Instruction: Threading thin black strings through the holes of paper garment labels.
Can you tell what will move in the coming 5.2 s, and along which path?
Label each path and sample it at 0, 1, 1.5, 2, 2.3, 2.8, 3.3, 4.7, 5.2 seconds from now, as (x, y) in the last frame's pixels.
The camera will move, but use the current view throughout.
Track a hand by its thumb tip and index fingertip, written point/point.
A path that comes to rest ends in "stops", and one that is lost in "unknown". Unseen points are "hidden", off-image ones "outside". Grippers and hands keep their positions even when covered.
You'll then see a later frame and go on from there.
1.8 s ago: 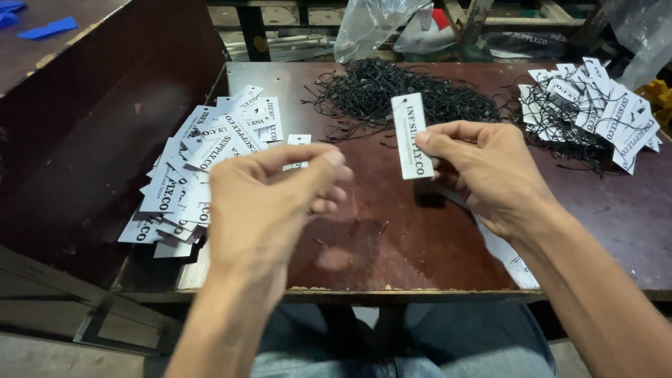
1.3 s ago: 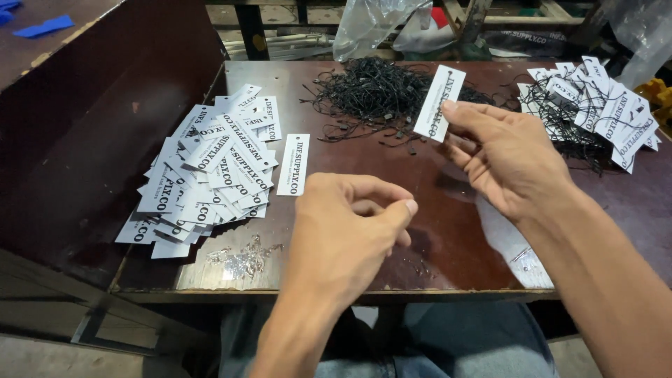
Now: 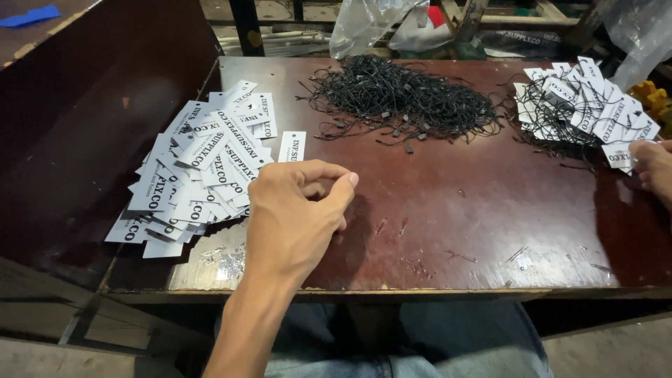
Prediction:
thin black string: hidden hidden hidden hidden hidden (402, 106) (403, 116) (380, 153) (371, 154)
left hand: (350, 176)/(360, 190) (334, 173)/(342, 190) (334, 173)/(343, 189) (332, 171)/(339, 190) (334, 174)/(344, 191) (334, 174)/(345, 191) (335, 176)/(346, 192) (367, 127)/(366, 135) (330, 118)/(334, 120)
right hand: (633, 144)/(641, 151) (406, 97)/(413, 95) (381, 96)/(397, 102) (382, 93)/(394, 84) (402, 90)/(394, 93) (390, 87)/(397, 90) (398, 108)/(401, 96) (391, 180)/(402, 165) (406, 193)/(413, 179)

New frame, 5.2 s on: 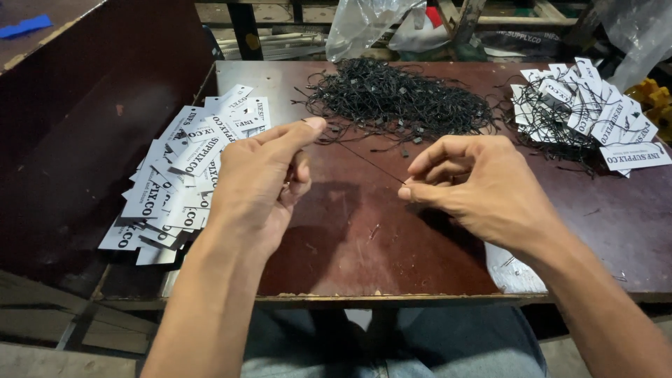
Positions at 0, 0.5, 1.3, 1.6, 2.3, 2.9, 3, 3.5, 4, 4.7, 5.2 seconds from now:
thin black string: (365, 160) (358, 155) (360, 185) (353, 190) (354, 198) (371, 201) stops
white paper garment label: hidden hidden hidden hidden hidden hidden hidden hidden (250, 149) (326, 192) (334, 192)
left hand: (324, 124)/(328, 126) (295, 119)/(291, 125) (366, 160)/(370, 162) (353, 153)/(359, 160) (325, 150)/(323, 140) (233, 175)/(262, 148) (253, 172)/(255, 139) (245, 178)/(238, 142) (265, 157)/(263, 134) (355, 159)/(350, 139) (361, 161)/(357, 141)
right hand: (401, 198)/(409, 183) (421, 193)/(421, 185) (365, 185)/(361, 155) (355, 172)/(351, 157) (352, 165)/(349, 158) (362, 168)/(360, 157) (367, 170)/(359, 160) (368, 172)/(361, 169) (370, 170)/(360, 174) (363, 160)/(376, 129) (361, 158)/(370, 128)

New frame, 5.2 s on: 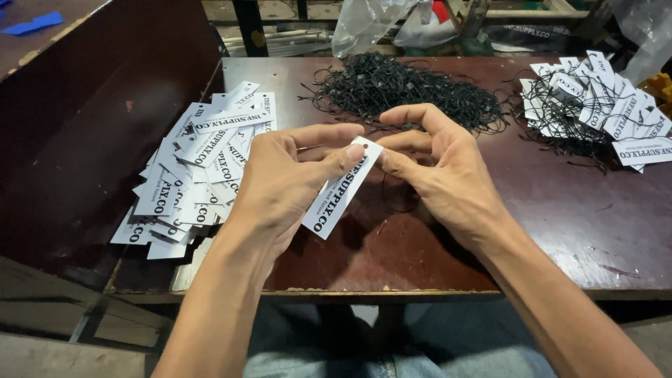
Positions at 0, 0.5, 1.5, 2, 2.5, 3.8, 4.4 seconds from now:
white paper garment label: (342, 187) (346, 188) (362, 196) (368, 196) (374, 191) (375, 181) (378, 184)
left hand: (370, 155)/(365, 135) (369, 154)/(367, 134) (375, 151)/(370, 144) (380, 150)/(372, 141) (378, 141)/(372, 142) (363, 139)/(359, 141) (365, 138)/(361, 145)
right hand: (370, 152)/(378, 123) (373, 150)/(381, 122) (372, 161)/(369, 143) (374, 159)/(370, 152) (381, 157)/(363, 151) (369, 152)/(352, 152) (370, 143)/(356, 142)

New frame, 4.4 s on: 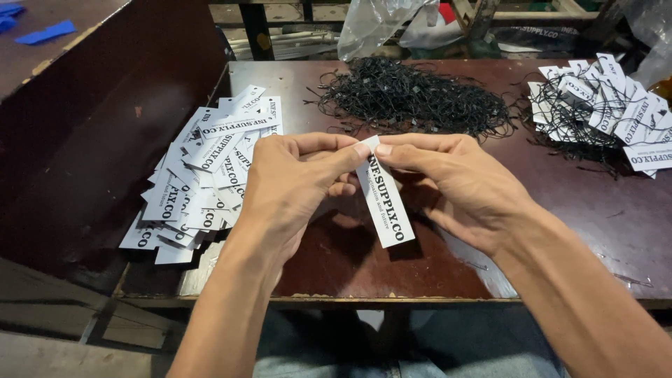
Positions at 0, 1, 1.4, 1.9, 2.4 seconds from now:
white paper garment label: (384, 192) (382, 200) (384, 198) (395, 188) (404, 191)
left hand: (372, 146)/(367, 153) (382, 154)/(373, 163) (371, 150)/(367, 162) (364, 155)/(364, 165) (343, 140)/(352, 142)
right hand: (376, 150)/(362, 149) (383, 150)/(392, 124) (381, 146)/(395, 128) (368, 167)/(367, 132) (373, 173)/(368, 143)

